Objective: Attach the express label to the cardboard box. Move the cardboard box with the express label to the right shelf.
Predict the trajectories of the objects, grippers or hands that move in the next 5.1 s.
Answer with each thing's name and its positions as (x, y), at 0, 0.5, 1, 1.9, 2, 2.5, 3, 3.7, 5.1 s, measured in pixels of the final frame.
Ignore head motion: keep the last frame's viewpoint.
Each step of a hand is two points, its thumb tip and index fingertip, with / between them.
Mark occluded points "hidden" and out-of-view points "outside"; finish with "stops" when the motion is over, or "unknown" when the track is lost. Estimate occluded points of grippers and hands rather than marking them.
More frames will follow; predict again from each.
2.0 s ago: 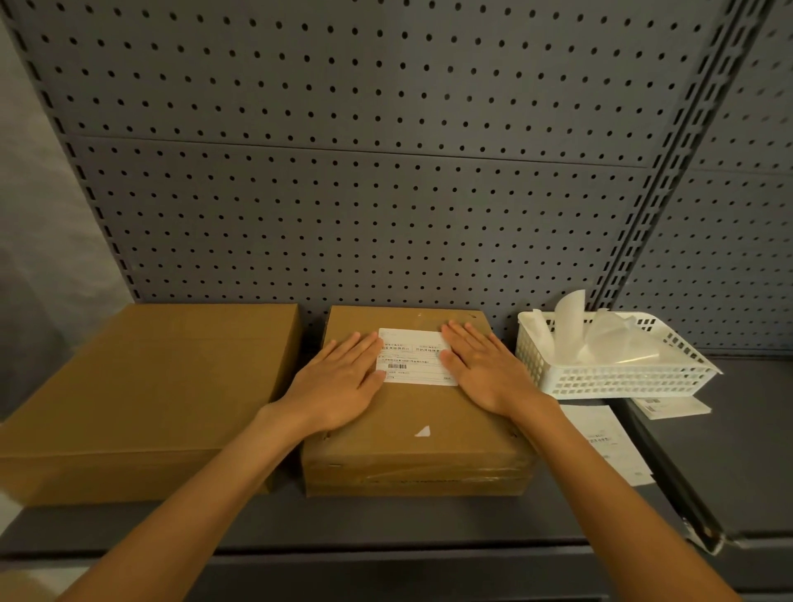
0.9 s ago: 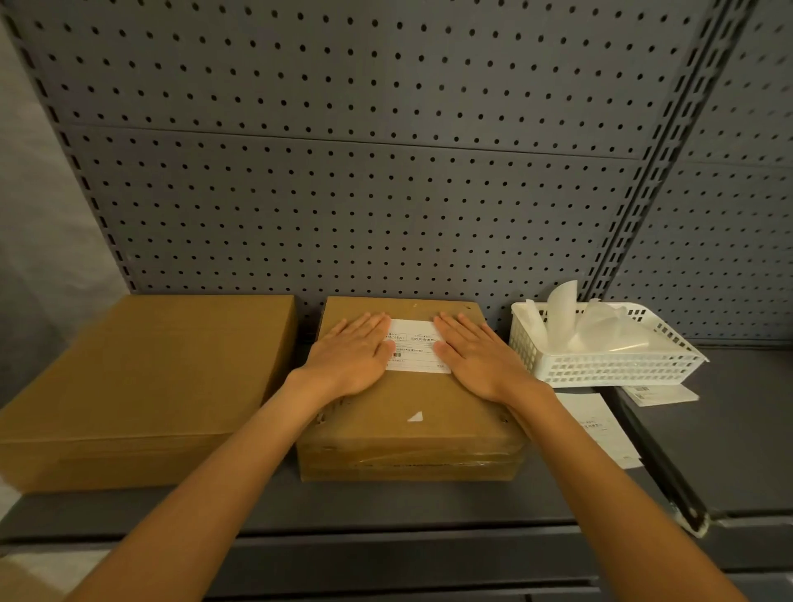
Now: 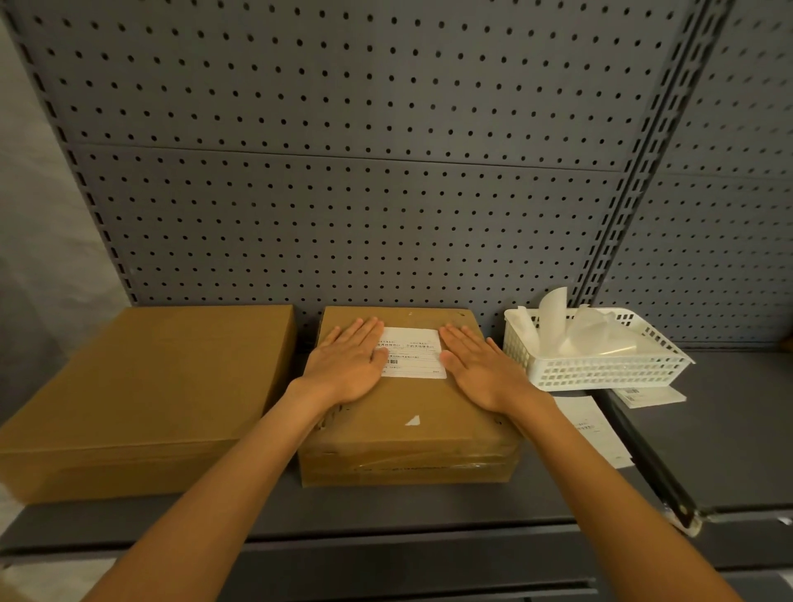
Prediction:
taped cardboard box with white scuff: (406, 397) (408, 396) (412, 397) (705, 317) outside outside hidden hidden outside
left hand: (385, 344)/(381, 315) (357, 351)/(319, 321) (349, 377)/(351, 388) (653, 366)/(601, 309) outside/(744, 344) unknown
right hand: (444, 350)/(441, 325) (457, 355)/(486, 328) (468, 387)/(470, 396) outside outside unknown

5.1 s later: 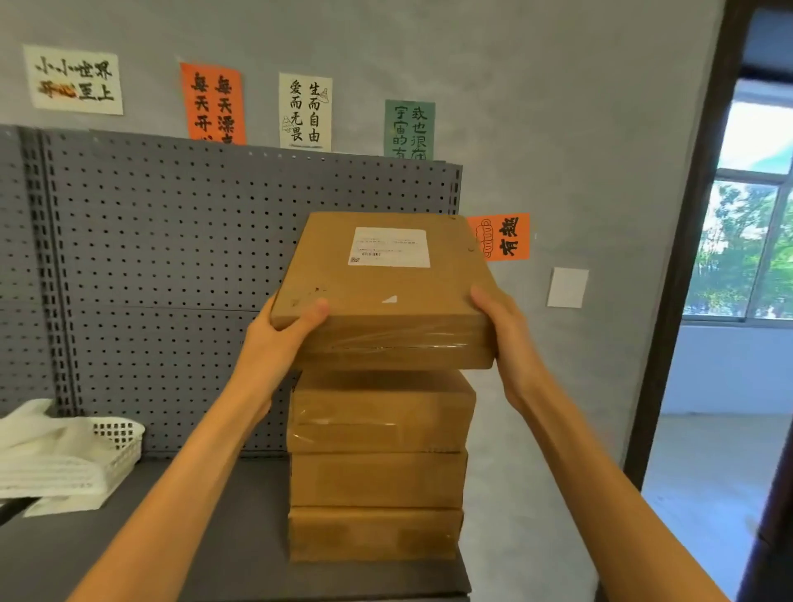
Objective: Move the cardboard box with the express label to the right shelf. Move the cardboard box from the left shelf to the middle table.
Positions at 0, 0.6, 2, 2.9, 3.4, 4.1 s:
taped cardboard box with white scuff: (385, 285) (382, 340) (390, 317) (390, 317) (390, 317) hidden
left hand: (325, 302)/(309, 286) (319, 301)/(329, 313) (157, 485)/(150, 436) unknown
right hand: (471, 287)/(475, 281) (457, 313)/(451, 325) (383, 444)/(394, 396) outside outside outside

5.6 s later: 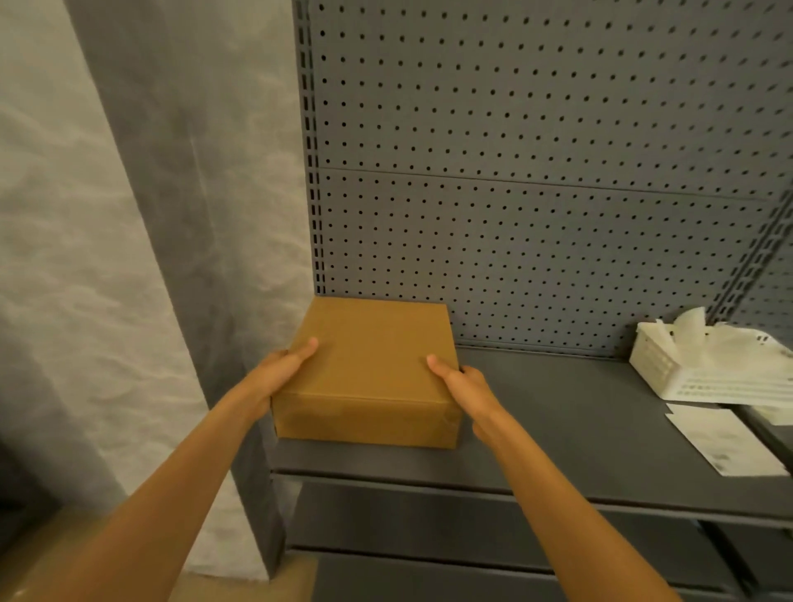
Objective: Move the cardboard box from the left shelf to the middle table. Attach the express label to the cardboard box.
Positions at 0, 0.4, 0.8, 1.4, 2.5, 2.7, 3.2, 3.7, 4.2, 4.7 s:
plain brown cardboard box: (369, 369) (399, 359) (515, 374) (562, 387) stops
white express label: (727, 442) (727, 442) (727, 442) (727, 442) (727, 442) (727, 442) (732, 441) (744, 380) (709, 325) (702, 321)
left hand: (322, 338)/(316, 356) (345, 338)/(338, 343) (459, 353)/(441, 352) (518, 362)/(495, 366) (642, 374)/(634, 360) (653, 365)/(646, 368) (646, 364)/(647, 366) (649, 356)/(656, 358) (662, 356)/(671, 354) (657, 351)/(667, 350)
right hand: (427, 354)/(439, 366) (461, 358)/(468, 359) (590, 382)/(591, 382) (635, 379)/(630, 389) (758, 431)/(783, 457) (761, 451)/(787, 471) (782, 461)/(790, 470) outside/(790, 423) (739, 354)/(735, 361) (731, 350)/(722, 355)

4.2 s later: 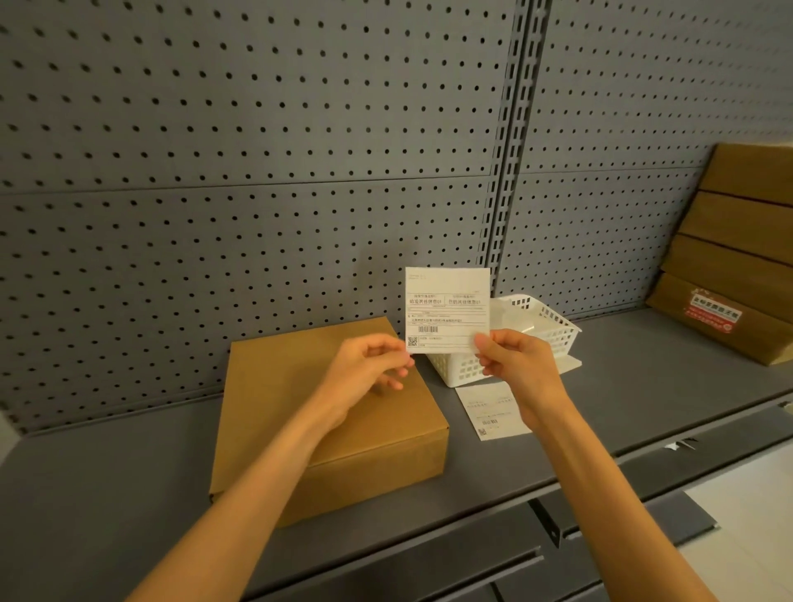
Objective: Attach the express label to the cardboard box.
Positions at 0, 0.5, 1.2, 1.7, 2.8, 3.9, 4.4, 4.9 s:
white express label: (447, 310) (443, 308) (439, 304) (426, 319) (415, 345) (519, 309) (599, 328) (606, 301)
label backing paper: hidden hidden hidden hidden (403, 342) (414, 308) (458, 315) (525, 283)
left hand: (408, 357)/(414, 353) (403, 353)/(409, 350) (400, 351)/(404, 351) (395, 347)/(402, 349) (391, 342)/(397, 347) (361, 310)/(370, 317) (442, 284)/(449, 290) (519, 254)/(525, 261)
right hand: (474, 336)/(471, 344) (468, 333)/(464, 339) (465, 329)/(462, 334) (450, 340)/(452, 348) (426, 335)/(420, 340) (576, 311)/(564, 316) (619, 317)/(606, 322) (632, 301)/(622, 309)

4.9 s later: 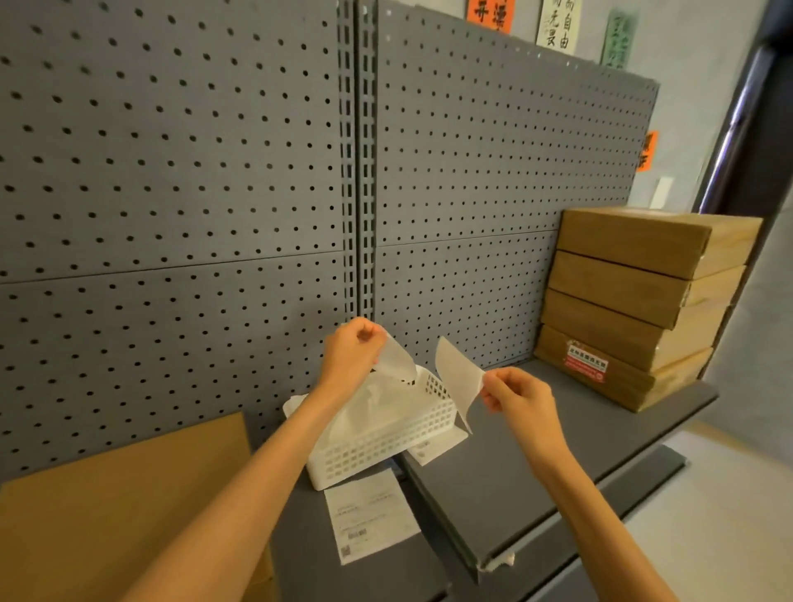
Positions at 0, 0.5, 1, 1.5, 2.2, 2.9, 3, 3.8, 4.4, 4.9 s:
white express label: (460, 381) (461, 371) (445, 365) (332, 337) (138, 392) (103, 479) (113, 485) (120, 503) (123, 500) (132, 500)
label backing paper: (394, 359) (382, 387) (390, 387) (388, 385) stops
left hand: (378, 332)/(384, 339) (363, 363)/(357, 376) (369, 349)/(373, 360) (312, 348)/(317, 357) (80, 418)/(102, 412) (46, 532)/(42, 524) (53, 541)/(54, 530) (78, 550)/(68, 543) (76, 530)/(47, 528) (86, 487)/(59, 491)
right hand: (487, 378)/(477, 387) (481, 365)/(475, 372) (459, 352)/(450, 359) (312, 371)/(305, 376) (187, 389)/(201, 380) (147, 474)/(157, 492) (154, 481)/(166, 497) (157, 495)/(162, 511) stops

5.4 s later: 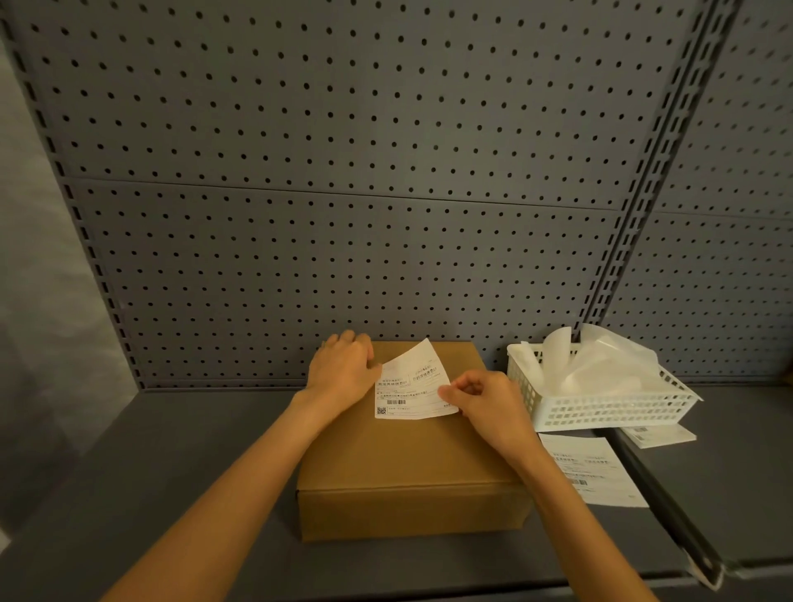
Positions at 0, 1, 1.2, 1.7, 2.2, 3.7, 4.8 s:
left hand: (379, 357)/(370, 355) (399, 385)/(399, 361) (399, 384)/(400, 361) (375, 364)/(377, 353) (365, 376)/(366, 350) stops
right hand: (439, 385)/(442, 392) (446, 375)/(451, 397) (447, 378)/(456, 403) (447, 369)/(459, 369) (373, 386)/(373, 360) (442, 441)/(447, 403) (446, 409)/(452, 372)

